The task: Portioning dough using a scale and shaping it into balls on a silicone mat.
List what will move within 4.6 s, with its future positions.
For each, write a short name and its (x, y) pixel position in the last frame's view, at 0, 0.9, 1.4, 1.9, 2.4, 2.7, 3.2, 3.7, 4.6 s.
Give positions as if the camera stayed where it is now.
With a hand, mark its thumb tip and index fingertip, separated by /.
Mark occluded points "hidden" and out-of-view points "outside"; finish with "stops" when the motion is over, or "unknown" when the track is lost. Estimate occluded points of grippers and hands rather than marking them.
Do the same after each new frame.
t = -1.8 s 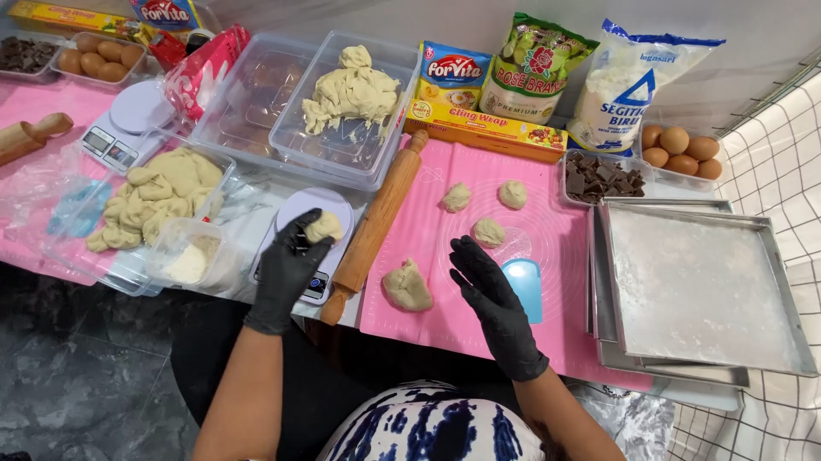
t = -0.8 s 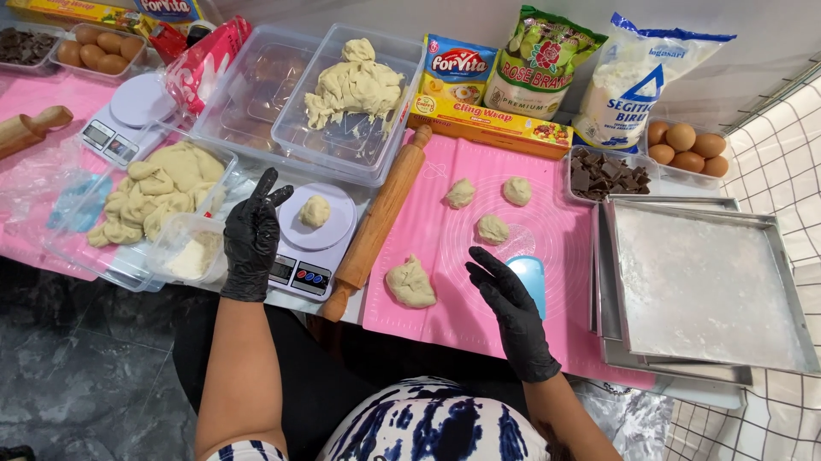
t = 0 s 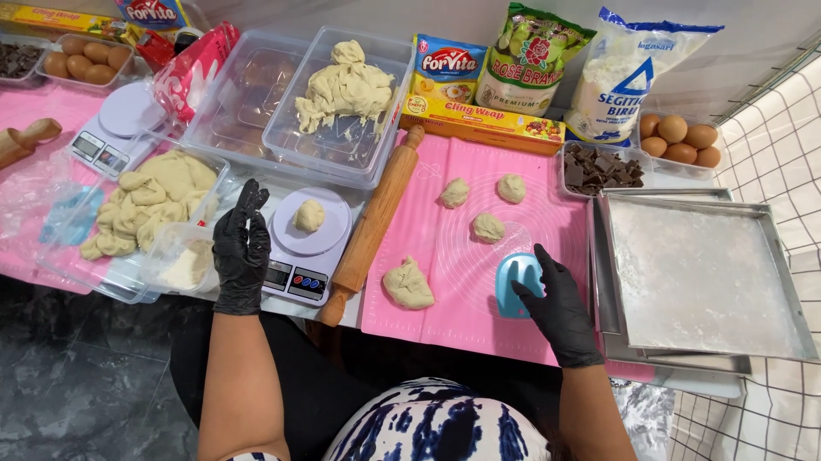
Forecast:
blue plastic dough scraper: (518, 284) (518, 284) (455, 231) (297, 185) (296, 190) (292, 192) (288, 199) (295, 192) (312, 191)
left hand: (268, 204)/(256, 191) (287, 202)/(280, 198) (297, 206)/(286, 195) (313, 226)/(297, 204) (314, 222)/(302, 205) (311, 227)/(303, 212) (312, 230)/(302, 215) (309, 230)/(298, 215) (310, 243)/(286, 208)
right hand: (516, 286)/(539, 249) (502, 304)/(545, 237) (459, 243)/(472, 214) (307, 189)/(300, 168) (304, 192)/(297, 174) (299, 196)/(291, 175) (303, 214)/(290, 189) (302, 194)/(295, 171) (328, 201)/(324, 178)

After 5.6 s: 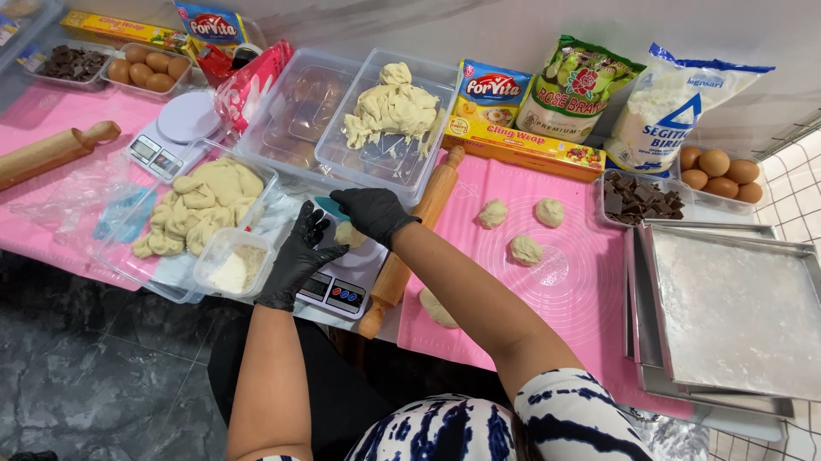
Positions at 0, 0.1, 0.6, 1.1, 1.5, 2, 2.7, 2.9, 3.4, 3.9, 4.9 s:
blue plastic dough scraper: (331, 206) (323, 208) (340, 210) (351, 206) (333, 214) (405, 227) (533, 296) (484, 293) (473, 298) (546, 274) (590, 293)
small dough scrap: hidden hidden hidden hidden hidden (402, 203) (497, 293) hidden hidden hidden hidden
left hand: (348, 253)/(307, 205) (352, 249)/(309, 200) (349, 257)/(309, 207) (332, 240)/(310, 208) (313, 224)/(312, 206) (294, 219)/(311, 203) (285, 211)/(308, 201) (289, 213)/(310, 202) (291, 214)/(311, 202) (302, 216)/(315, 201) (301, 217)/(314, 203)
right hand: (340, 209)/(329, 189) (333, 216)/(321, 195) (345, 197)/(345, 207) (356, 193)/(355, 207) (345, 219)/(343, 201) (418, 226)/(405, 219) (539, 296)/(555, 289) (484, 288)/(500, 274) (468, 284)/(478, 272) (553, 276)/(572, 258) (533, 287)/(535, 263)

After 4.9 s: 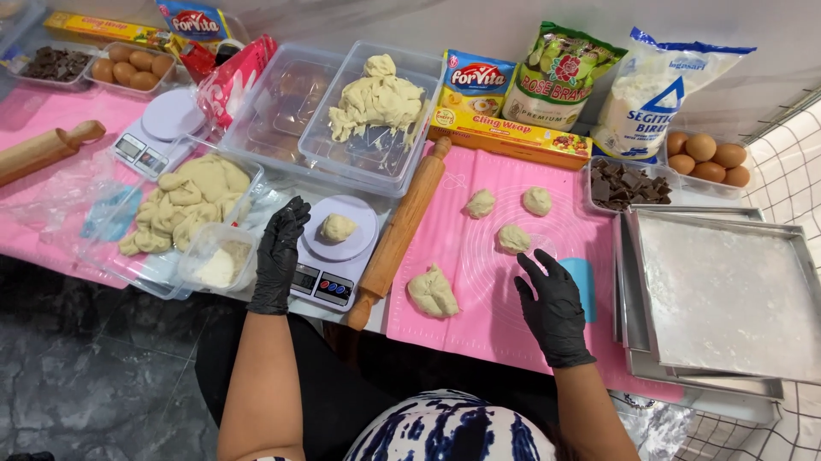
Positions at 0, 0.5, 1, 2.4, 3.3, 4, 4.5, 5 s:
blue plastic dough scraper: (577, 287) (577, 287) (577, 287) (577, 287) (402, 225) (355, 213) hidden hidden
left hand: (285, 216)/(299, 201) (254, 221)/(276, 201) (261, 218)/(279, 198) (294, 224)/(299, 200) (352, 239)/(337, 204) (352, 238)/(341, 214) (352, 238)/(338, 212) (342, 250)/(318, 202)
right hand: (519, 280)/(520, 255) (507, 270)/(499, 251) (520, 262)/(520, 233) (543, 302)/(574, 247) (405, 220)/(412, 202) (355, 205)/(359, 176) (320, 188)/(348, 182) (327, 232)/(322, 203)

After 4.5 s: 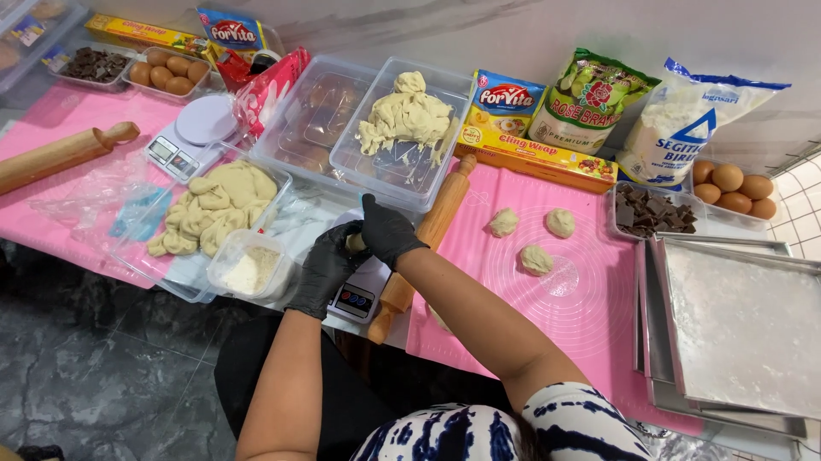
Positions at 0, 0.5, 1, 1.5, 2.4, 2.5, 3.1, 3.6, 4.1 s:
blue plastic dough scraper: hidden hidden hidden hidden (542, 275) (571, 290) (608, 314) (609, 314) (593, 320)
left hand: (375, 248)/(363, 222) (366, 260)/(345, 211) (361, 262)/(339, 211) (359, 259)/(338, 212) (330, 209)/(340, 191) (325, 204)/(328, 189) (316, 201)/(321, 200) (380, 240)/(379, 228) (435, 317)/(451, 293)
right hand: (350, 199)/(374, 192) (350, 241)/(347, 212) (354, 221)/(360, 191) (359, 235)/(352, 202) (550, 281)/(568, 274) (577, 295)/(594, 291) (610, 321)/(627, 316) (611, 321)/(620, 317) (595, 324)/(608, 317)

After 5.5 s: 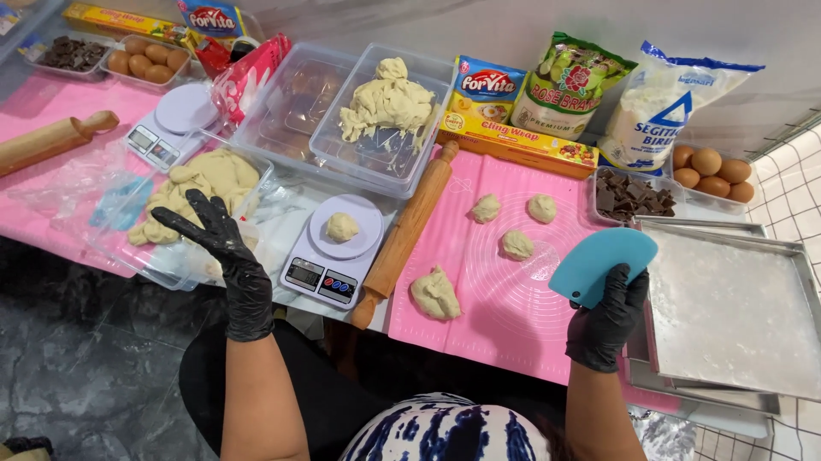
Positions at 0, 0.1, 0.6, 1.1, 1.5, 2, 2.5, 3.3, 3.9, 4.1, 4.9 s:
blue plastic dough scraper: (600, 266) (568, 262) (545, 293) (550, 296) (428, 236) (365, 211) (347, 205) (350, 206) (330, 192) (330, 192) (377, 189)
left hand: (212, 210)/(207, 179) (189, 213)/(169, 192) (138, 273)/(124, 223) (204, 223)/(186, 189) (335, 243)/(328, 209) (351, 241)/(343, 214) (350, 241)/(342, 219) (350, 241)/(339, 220) (356, 252)/(329, 209) (353, 253)/(326, 206) (360, 252)/(325, 196)
right hand: (626, 270)/(628, 257) (587, 259)/(586, 255) (554, 291)/(560, 252) (560, 295)/(566, 261) (435, 234)/(446, 220) (368, 190)/(379, 188) (352, 222)/(350, 191) (351, 200)/(350, 177) (337, 207)/(331, 172) (335, 207)/(332, 172) (391, 192)/(400, 170)

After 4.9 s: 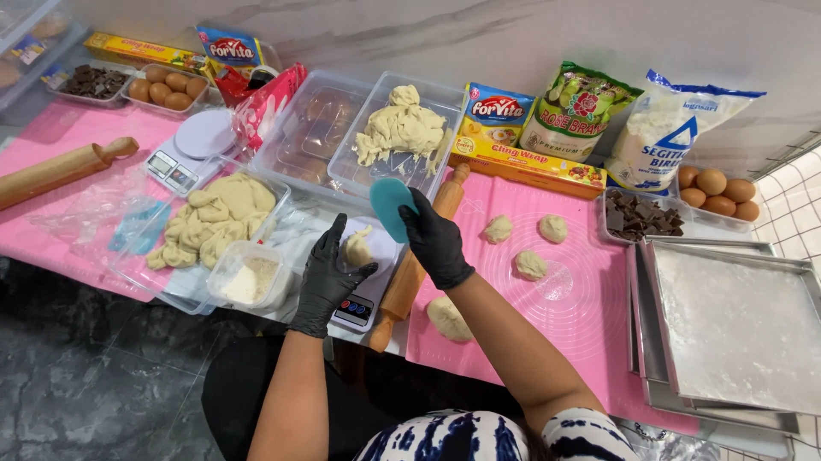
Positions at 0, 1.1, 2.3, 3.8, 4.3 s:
blue plastic dough scraper: (393, 209) (580, 336) (584, 317) (388, 251) (374, 246)
left hand: (376, 271)/(341, 216) (450, 319)/(465, 295) (231, 258)/(208, 214) (360, 271)/(354, 228) (361, 263)/(356, 235)
right hand: (406, 212)/(415, 190) (595, 342)/(609, 334) (601, 320)/(606, 311) (389, 238)/(399, 218) (369, 233)/(382, 200)

